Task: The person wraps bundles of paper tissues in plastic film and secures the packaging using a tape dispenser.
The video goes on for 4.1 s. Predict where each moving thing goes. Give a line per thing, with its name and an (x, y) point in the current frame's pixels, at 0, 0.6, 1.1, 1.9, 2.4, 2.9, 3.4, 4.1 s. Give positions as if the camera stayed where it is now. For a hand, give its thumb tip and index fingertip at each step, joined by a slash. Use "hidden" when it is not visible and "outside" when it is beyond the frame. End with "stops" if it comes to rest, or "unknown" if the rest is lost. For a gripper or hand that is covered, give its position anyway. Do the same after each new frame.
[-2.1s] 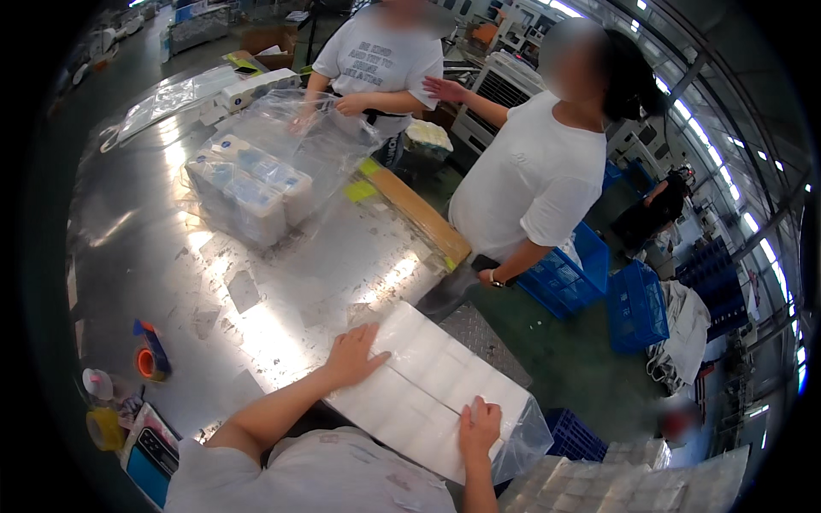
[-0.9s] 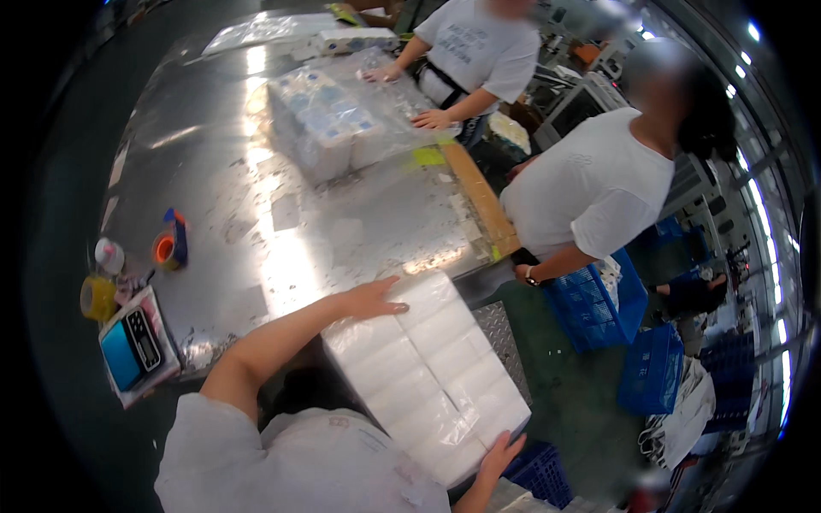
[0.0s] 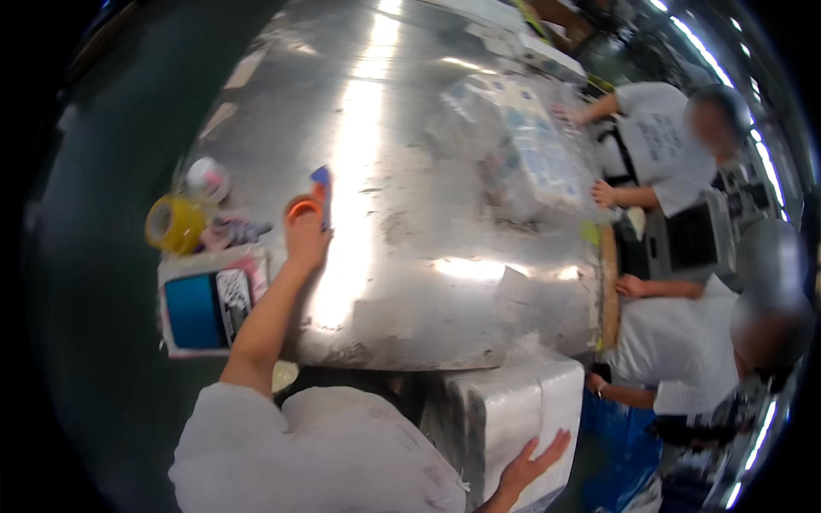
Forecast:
plastic-wrapped white tissue bundle: (511, 430) (527, 436) stops
blue and orange tape dispenser: (312, 204) (515, 426) (473, 499) outside (513, 505) (501, 504) stops
left hand: (329, 233)/(316, 219) (466, 436)/(469, 425) (492, 456)/(474, 453) (594, 448)/(582, 444) (562, 434)/(558, 425) (562, 454)/(559, 438) (547, 467)/(567, 453) (521, 473)/(543, 462)
right hand: (534, 440)/(562, 432) (473, 426)/(520, 420) (430, 482)/(484, 484) outside (463, 496)/(490, 510) (459, 495)/(488, 510) stops

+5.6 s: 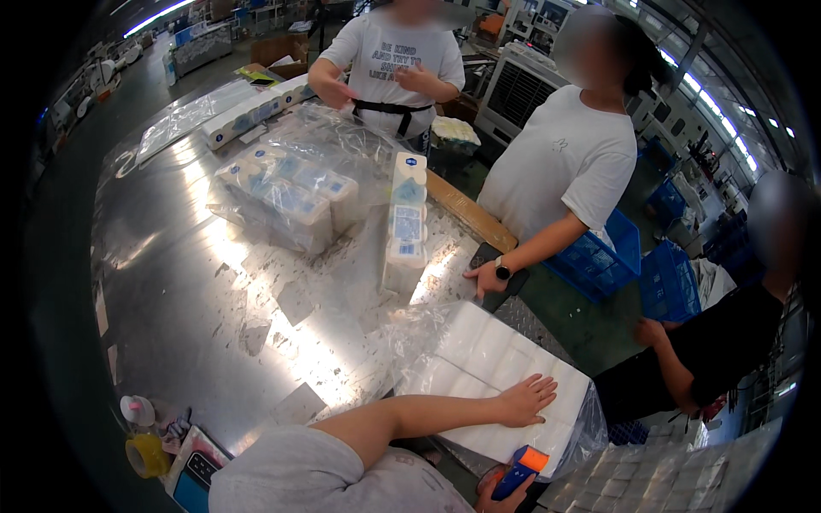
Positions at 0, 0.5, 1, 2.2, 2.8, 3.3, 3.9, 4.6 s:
blue and orange tape dispenser: (516, 475) (516, 474) (517, 474) (514, 480) (487, 496) (505, 480) (530, 456) (521, 448)
right hand: (489, 481)/(537, 477) (489, 481)/(537, 477) (489, 482)/(539, 476) (489, 494)/(530, 484) (468, 507)/(501, 494) (488, 501)/(519, 486) (504, 477)/(545, 463) (492, 467)/(537, 450)

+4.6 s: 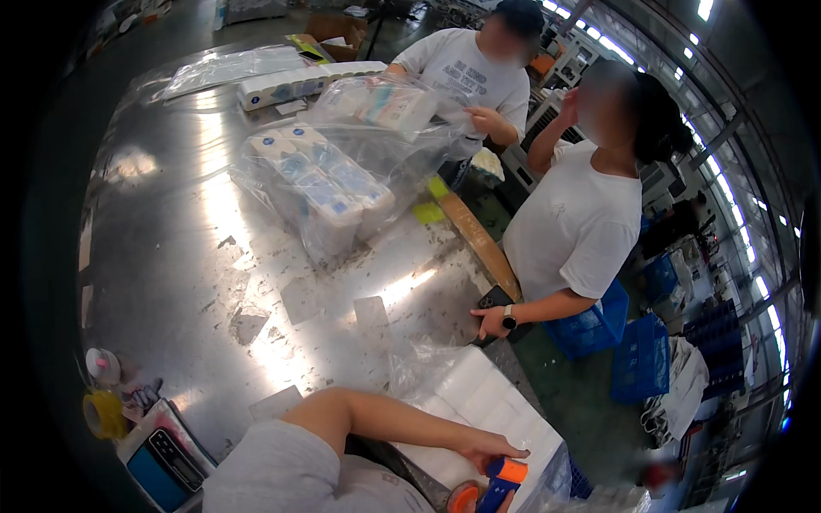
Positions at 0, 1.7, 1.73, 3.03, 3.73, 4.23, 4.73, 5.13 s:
blue and orange tape dispenser: (496, 486) (452, 482) (453, 482) (457, 481) (445, 497) (417, 508) outside outside
left hand: (528, 448)/(508, 469) (510, 413)/(505, 387) (511, 411)/(502, 386) (502, 438)/(515, 406) (501, 430)/(514, 400) (470, 484)/(496, 461) (453, 478)/(481, 475) (481, 494)/(510, 468)
right hand: (467, 500)/(510, 490) (428, 496)/(466, 483) (428, 496)/(466, 483) (436, 495)/(472, 483) (416, 507)/(456, 499) outside/(426, 510) outside outside

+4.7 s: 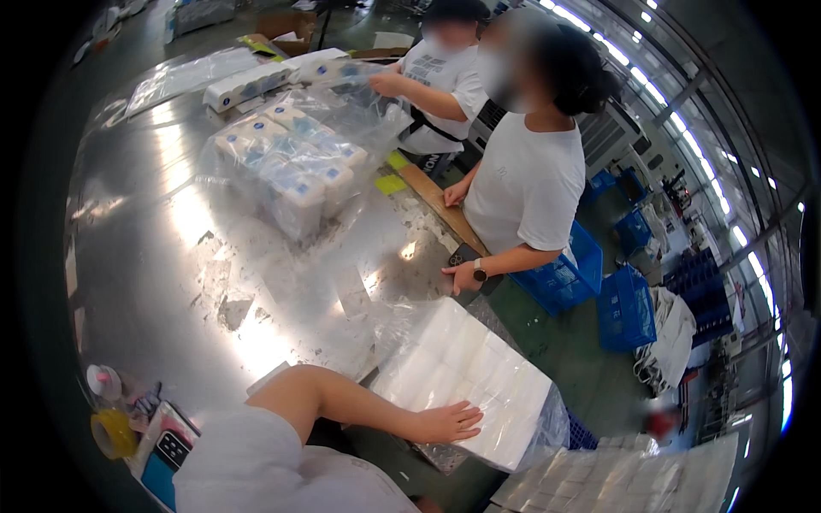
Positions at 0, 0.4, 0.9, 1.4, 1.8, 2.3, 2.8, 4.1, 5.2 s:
blue and orange tape dispenser: (438, 491) (445, 503) (536, 443) (548, 403) (544, 386) (576, 385) (539, 379) (537, 376) (452, 339)
left hand: (452, 433)/(479, 426) (482, 444)/(505, 414) (497, 431)/(511, 405) (506, 447)/(516, 425) (509, 429)/(521, 411) (510, 405)/(511, 403) (489, 389)/(497, 380) (468, 372)/(467, 362) (444, 294)/(437, 318)
right hand: (405, 502)/(412, 498) (445, 502)/(453, 500) (521, 450)/(539, 446) (529, 417)/(553, 406) (525, 405)/(552, 389) (585, 396)/(582, 386) (546, 392)/(550, 380) (541, 389)/(551, 375) (467, 369)/(465, 326)

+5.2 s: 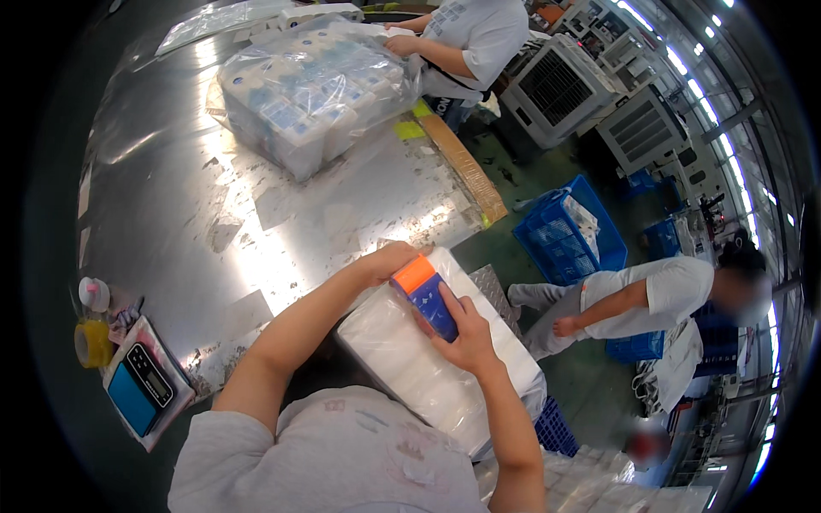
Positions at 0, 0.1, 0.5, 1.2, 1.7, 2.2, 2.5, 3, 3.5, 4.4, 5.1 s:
plastic-wrapped white tissue bundle: (439, 357) (439, 357) (435, 355) (429, 350) (465, 354) (467, 365) (465, 368) (461, 366) (443, 349) stops
blue and orange tape dispenser: (427, 298) (427, 300) (449, 304) (484, 343) (484, 330) (542, 368) (529, 425) (563, 380) (553, 392) (462, 388) (462, 385)
left hand: (432, 247)/(421, 272) (434, 250)/(422, 275) (445, 240)/(418, 254) (399, 257)/(389, 257) (510, 462)/(519, 456) (469, 418)/(490, 396) (468, 420)/(488, 398) (472, 422)/(491, 399) (478, 350)/(476, 368) (450, 348)/(441, 373) (372, 272)/(353, 290)
right hand: (438, 335)/(444, 285) (438, 336)/(445, 287) (451, 344)/(462, 301) (487, 369)/(489, 336) (487, 354)/(484, 324) (543, 401)/(548, 364) (524, 447)/(532, 419) (543, 388)/(572, 383) (538, 413)/(566, 398) (466, 419)/(480, 386) (466, 421)/(476, 386)

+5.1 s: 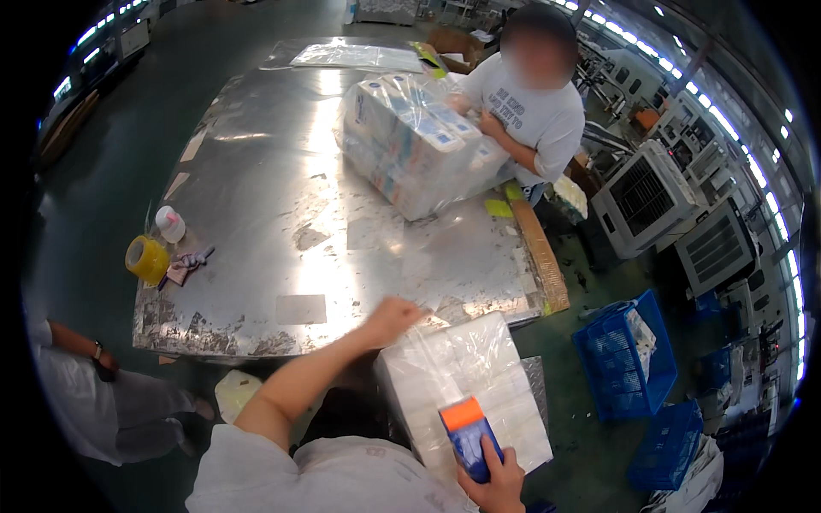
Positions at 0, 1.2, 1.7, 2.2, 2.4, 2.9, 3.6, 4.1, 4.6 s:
blue and orange tape dispenser: (471, 437) (466, 415) (466, 432) (465, 418) (462, 413) (465, 418) (467, 427) (465, 416) (463, 406)
left hand: (427, 312)/(405, 324) (448, 338)/(434, 342) (438, 341)/(418, 349) (447, 340)/(427, 348) (444, 338)/(424, 347) (443, 341)/(423, 349) (439, 339)/(416, 349) (444, 338)/(423, 346) (446, 335)/(425, 344)
right hand: (460, 473)/(483, 442) (450, 436)/(466, 402) (456, 456)/(477, 426) (461, 458)/(486, 422) (462, 450)/(482, 417) (460, 452)/(482, 420) (460, 452)/(480, 426) (461, 453)/(485, 418) (465, 447)/(486, 417)

